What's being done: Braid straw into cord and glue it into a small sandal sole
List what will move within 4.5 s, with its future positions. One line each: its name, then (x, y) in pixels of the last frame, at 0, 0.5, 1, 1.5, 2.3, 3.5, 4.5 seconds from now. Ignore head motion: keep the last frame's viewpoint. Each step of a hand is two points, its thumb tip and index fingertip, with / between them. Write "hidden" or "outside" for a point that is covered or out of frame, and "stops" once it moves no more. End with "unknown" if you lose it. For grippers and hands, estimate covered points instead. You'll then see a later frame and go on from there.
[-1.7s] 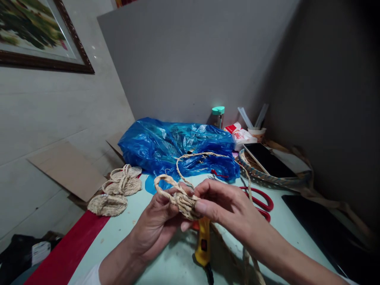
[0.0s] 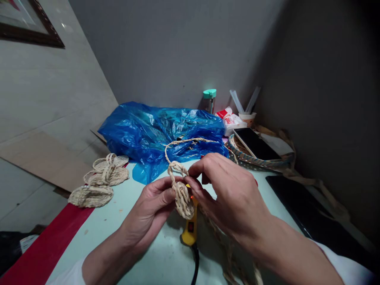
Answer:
small braided straw sole with trailing cord: (183, 200) (185, 200) (182, 199) (177, 196) (164, 190) (166, 189) (167, 189)
left hand: (181, 187)/(183, 183) (185, 189)/(186, 180) (185, 196)/(185, 181) (175, 189)/(175, 172) (159, 173)/(156, 160) (167, 178)/(171, 179) (174, 183)/(174, 184)
right hand: (189, 175)/(192, 185) (188, 181)/(190, 189) (188, 182)/(191, 189) (186, 184)/(180, 181) (176, 201)/(165, 191) (181, 204)/(172, 187) (171, 208)/(173, 198)

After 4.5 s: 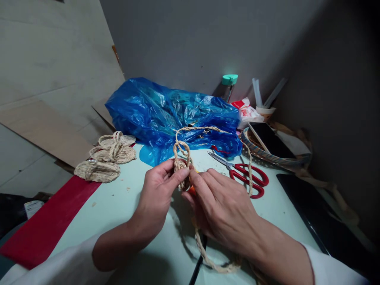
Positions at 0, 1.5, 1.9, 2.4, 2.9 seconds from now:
small braided straw sole with trailing cord: (183, 173) (190, 182) (199, 193) (201, 198) (218, 187)
left hand: (191, 167)/(190, 169) (202, 173)/(207, 171) (217, 188)/(211, 169) (219, 194)/(215, 165) (230, 205)/(222, 186)
right hand: (187, 192)/(186, 182) (200, 180)/(201, 145) (205, 184)/(192, 154) (209, 199)/(206, 179) (229, 193)/(229, 164)

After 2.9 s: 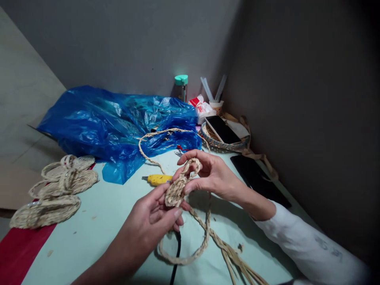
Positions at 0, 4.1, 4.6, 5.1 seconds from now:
small braided straw sole with trailing cord: (176, 191) hidden hidden (176, 163)
right hand: (183, 195)/(182, 167) (236, 127)/(240, 122) (228, 127)/(232, 122) unknown

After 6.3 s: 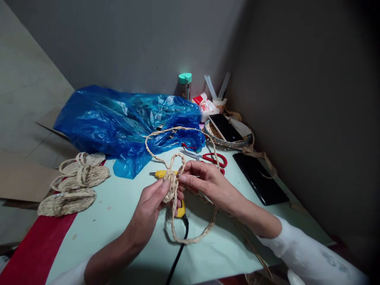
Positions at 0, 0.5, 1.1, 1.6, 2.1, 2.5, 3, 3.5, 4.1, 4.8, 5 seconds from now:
small braided straw sole with trailing cord: (170, 187) (170, 188) (152, 191) (143, 199) (137, 207) (137, 207) (137, 207) (137, 207) hidden hidden hidden
left hand: (170, 179)/(177, 191) (175, 183)/(174, 196) (152, 186)/(153, 194) (139, 194)/(139, 192) (122, 187)/(117, 192) (122, 169)/(126, 176) (124, 129)/(131, 131) (156, 126)/(155, 120) (154, 110)/(152, 109) (159, 110)/(156, 107) (157, 105)/(154, 103)
right hand: (178, 176)/(180, 182) (183, 177)/(182, 174) (201, 189)/(201, 193) (194, 195)/(195, 199) (197, 177)/(204, 175) (202, 125)/(207, 129) (202, 120)/(197, 123) (176, 134)/(175, 131) (176, 129)/(171, 134) (174, 127)/(164, 121) (171, 131)/(170, 126)

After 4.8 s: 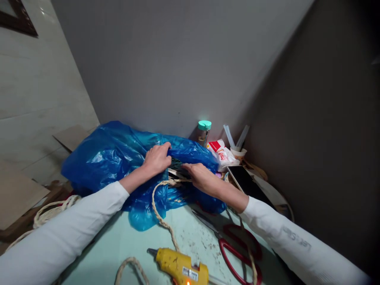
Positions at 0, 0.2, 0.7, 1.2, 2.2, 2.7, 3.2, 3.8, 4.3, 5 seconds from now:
bunch of loose straw: (174, 176) (174, 176) (174, 176) (174, 176) (172, 175) (172, 175) (174, 173) (180, 171) (180, 168) (182, 174)
left hand: (175, 154)/(172, 149) (174, 149)/(171, 146) (175, 150)/(172, 147) (175, 152)/(173, 149) (169, 151)/(173, 146) (168, 153)/(169, 144) (167, 154)/(167, 144) (168, 156)/(180, 149) (164, 160)/(174, 157) (180, 166)/(180, 170)
right hand: (189, 176)/(178, 166) (183, 178)/(183, 171) (177, 176)/(177, 169) (172, 178)/(171, 172) (165, 171)/(167, 164) (171, 176)/(171, 170) (172, 167)/(173, 164) (182, 157)/(183, 161) (191, 162)/(189, 159) (187, 165)/(190, 159)

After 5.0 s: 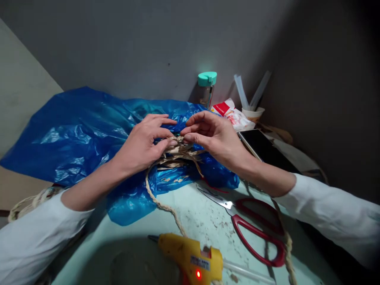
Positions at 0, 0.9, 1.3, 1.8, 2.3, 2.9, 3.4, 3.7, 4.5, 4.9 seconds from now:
flat straw strip: hidden hidden hidden (178, 137) (188, 123) (254, 96) (267, 119) (269, 136) hidden hidden
bunch of loose straw: (178, 150) (175, 150) (170, 151) (178, 150) (177, 157) (177, 157) (183, 155) (181, 147) hidden hidden
left hand: (175, 139)/(177, 144) (168, 131)/(167, 143) (162, 129)/(166, 137) (169, 132)/(174, 129) (171, 137)/(178, 134) (163, 137)/(166, 135) (178, 159)/(177, 154) (180, 147)/(177, 138) unknown
right hand: (185, 136)/(189, 126) (183, 138)/(182, 136) (182, 151)/(176, 147) (185, 136)/(186, 136) (208, 106)/(212, 113) (333, 60)/(334, 73) (354, 87)/(345, 99) outside/(357, 107) unknown

